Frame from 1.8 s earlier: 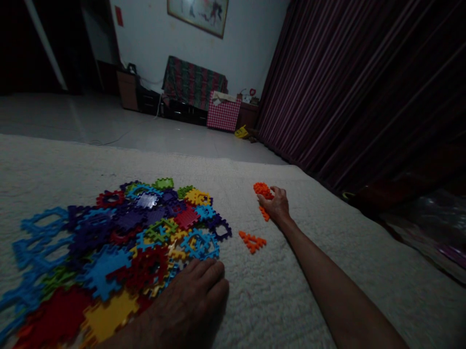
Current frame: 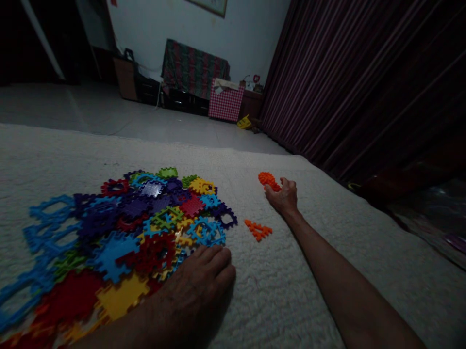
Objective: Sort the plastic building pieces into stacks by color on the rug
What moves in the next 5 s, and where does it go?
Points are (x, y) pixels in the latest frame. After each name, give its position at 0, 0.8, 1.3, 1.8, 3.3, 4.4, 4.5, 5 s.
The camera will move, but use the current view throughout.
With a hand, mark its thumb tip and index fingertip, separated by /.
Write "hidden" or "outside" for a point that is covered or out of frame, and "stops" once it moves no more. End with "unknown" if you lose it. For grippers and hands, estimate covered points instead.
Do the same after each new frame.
orange triangle piece: (258, 230) (259, 220) (266, 222) (283, 188) (275, 188) stops
yellow lattice piece: (203, 186) (203, 186) (203, 186) (203, 186) (203, 186) (210, 183) (220, 183) (231, 191)
left hand: (219, 286)/(230, 288) (218, 287)/(229, 289) (218, 287)/(230, 288) (218, 284)/(230, 286) (183, 203)/(198, 199) (214, 183)/(213, 174) (221, 182)/(218, 173) (176, 175)/(183, 171)
right hand: (267, 185)/(278, 179) (259, 225)/(255, 213) (272, 236)/(262, 213) (273, 193)/(286, 184) (220, 208)/(216, 206) (243, 200)/(242, 192) (246, 199)/(248, 191) (237, 200)/(234, 193)

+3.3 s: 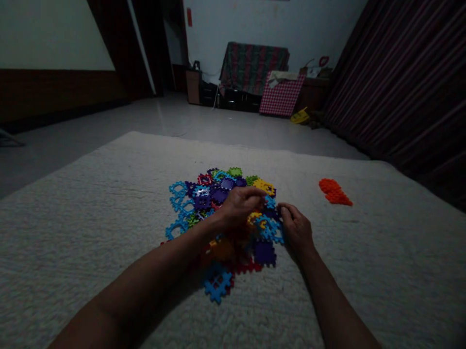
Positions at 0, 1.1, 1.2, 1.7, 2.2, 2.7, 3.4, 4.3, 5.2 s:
yellow lattice piece: (265, 186) (271, 185) (280, 186) (293, 196) (297, 197) stops
left hand: (257, 200)/(267, 198) (274, 185)/(272, 177) (281, 185)/(278, 177) (245, 176)/(248, 172) (253, 214)/(255, 208) (239, 207)/(243, 205) (244, 217)/(242, 206) (249, 216)/(243, 202) (247, 213)/(242, 200)
right hand: (283, 209)/(276, 206) (305, 205)/(303, 198) (309, 205)/(309, 198) (299, 204)/(295, 197) (293, 204)/(287, 198) (262, 214)/(258, 211) (261, 216)/(259, 214) (261, 216)/(258, 210) (258, 219)/(256, 206)

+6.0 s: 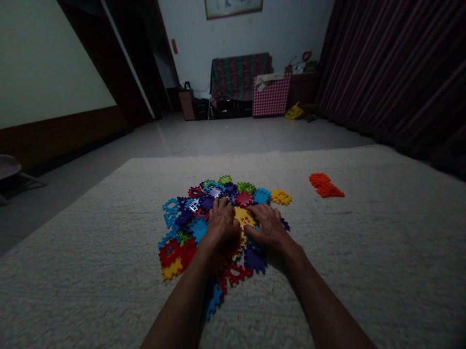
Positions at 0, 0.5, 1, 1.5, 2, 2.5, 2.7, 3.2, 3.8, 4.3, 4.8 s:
yellow cutout piece: (244, 216) (244, 217) (247, 213) (248, 205) (295, 203) (295, 205) (295, 205) (295, 205) hidden hidden hidden
yellow square frame piece: hidden hidden hidden hidden (249, 227) (249, 227) (250, 227) (246, 209) (292, 203) (298, 216) (298, 216)
left hand: (233, 221)/(234, 214) (232, 219)/(233, 214) (241, 214)/(238, 210) (239, 211)/(244, 199) (232, 209)/(240, 202) (244, 228)/(243, 228) (246, 230)/(243, 226) (241, 210)/(242, 211) (228, 203)/(232, 197) (202, 211)/(209, 206) (214, 231)/(217, 222)
right hand: (247, 224)/(245, 211) (245, 222)/(247, 213) (247, 218)/(249, 205) (250, 210)/(248, 202) (295, 198)/(301, 193) (257, 215)/(253, 218) (258, 214)/(253, 218) (251, 212)/(249, 206) (295, 198)/(301, 194) (252, 216)/(246, 212) (223, 256)/(218, 241)

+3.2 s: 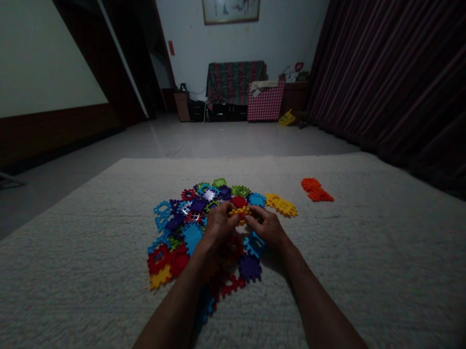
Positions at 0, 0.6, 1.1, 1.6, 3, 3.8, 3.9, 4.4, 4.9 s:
yellow square frame piece: (240, 212) (286, 207) (291, 220) stops
small yellow piece: hidden hidden hidden (215, 235) (220, 227) (210, 219) (209, 218) (212, 221) (218, 223)
solid yellow square piece: hidden hidden (205, 269) (205, 269) (205, 269) (205, 269) (206, 267) (213, 255) (219, 244)
left hand: (236, 214)/(236, 214) (223, 206)/(227, 200) (195, 214)/(203, 209) (207, 234)/(211, 225) (216, 233)/(216, 234) (205, 223)/(206, 227) (204, 223)/(205, 227) (206, 225)/(207, 229) (211, 228)/(210, 232)
right hand: (245, 216)/(243, 210) (288, 202)/(293, 198) (246, 220)/(240, 216) (216, 261)/(212, 245) (219, 256)/(217, 255) (220, 256)/(215, 252) (213, 267)/(208, 261) (211, 268)/(204, 261) (231, 239)/(225, 234)

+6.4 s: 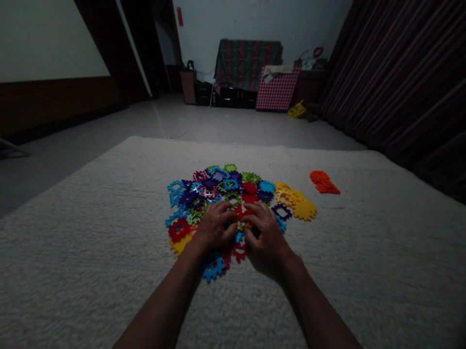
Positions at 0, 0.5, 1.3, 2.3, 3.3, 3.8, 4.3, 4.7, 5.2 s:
yellow toothed piece: (244, 225) (241, 221) (315, 205) (310, 211) stops
yellow square frame piece: hidden hidden hidden (205, 239) (205, 239) (205, 239) (207, 237) (231, 218) (258, 207)
red square cutout piece: (179, 230) (179, 230) (179, 230) hidden (188, 216) stops
left hand: (234, 221)/(238, 218) (230, 218)/(237, 216) (230, 218)/(236, 217) (188, 198)/(192, 198) (188, 226)/(195, 217) (196, 236)/(200, 240) (198, 233)/(201, 226) (221, 215)/(224, 210) (245, 199)/(248, 197)
right hand: (250, 227)/(242, 220) (249, 224)/(242, 222) (308, 204)/(313, 199) (250, 221)/(246, 217) (252, 220)/(247, 218) (252, 220)/(246, 217) (252, 219)/(247, 218) (257, 214)/(250, 213) (264, 207)/(259, 202)

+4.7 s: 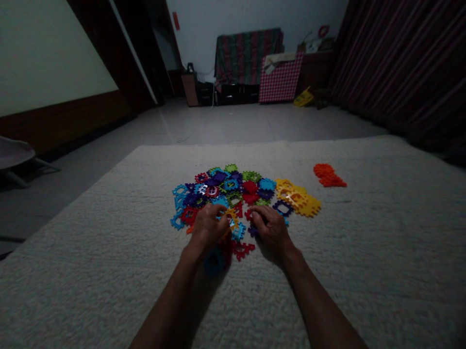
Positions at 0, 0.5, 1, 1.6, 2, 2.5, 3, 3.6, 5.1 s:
yellow square frame piece: (230, 218) (256, 206) (257, 207) (304, 198) (309, 199) (314, 199) (311, 199) (318, 203) (309, 202)
left hand: (220, 216)/(224, 211) (242, 200)/(246, 197) (247, 199)/(252, 193) (271, 231)/(273, 225) (286, 220)/(288, 217) (279, 191)/(277, 179) (263, 192)/(262, 189) (272, 205)/(273, 204) (299, 185)/(298, 188)
right hand: (254, 213)/(248, 213) (260, 206)/(256, 201) (263, 205)/(259, 196) (310, 196)/(310, 191) (316, 196)/(315, 191) (321, 196)/(320, 192) (321, 196)/(318, 191) (323, 198)/(322, 193) (309, 208)/(314, 190)

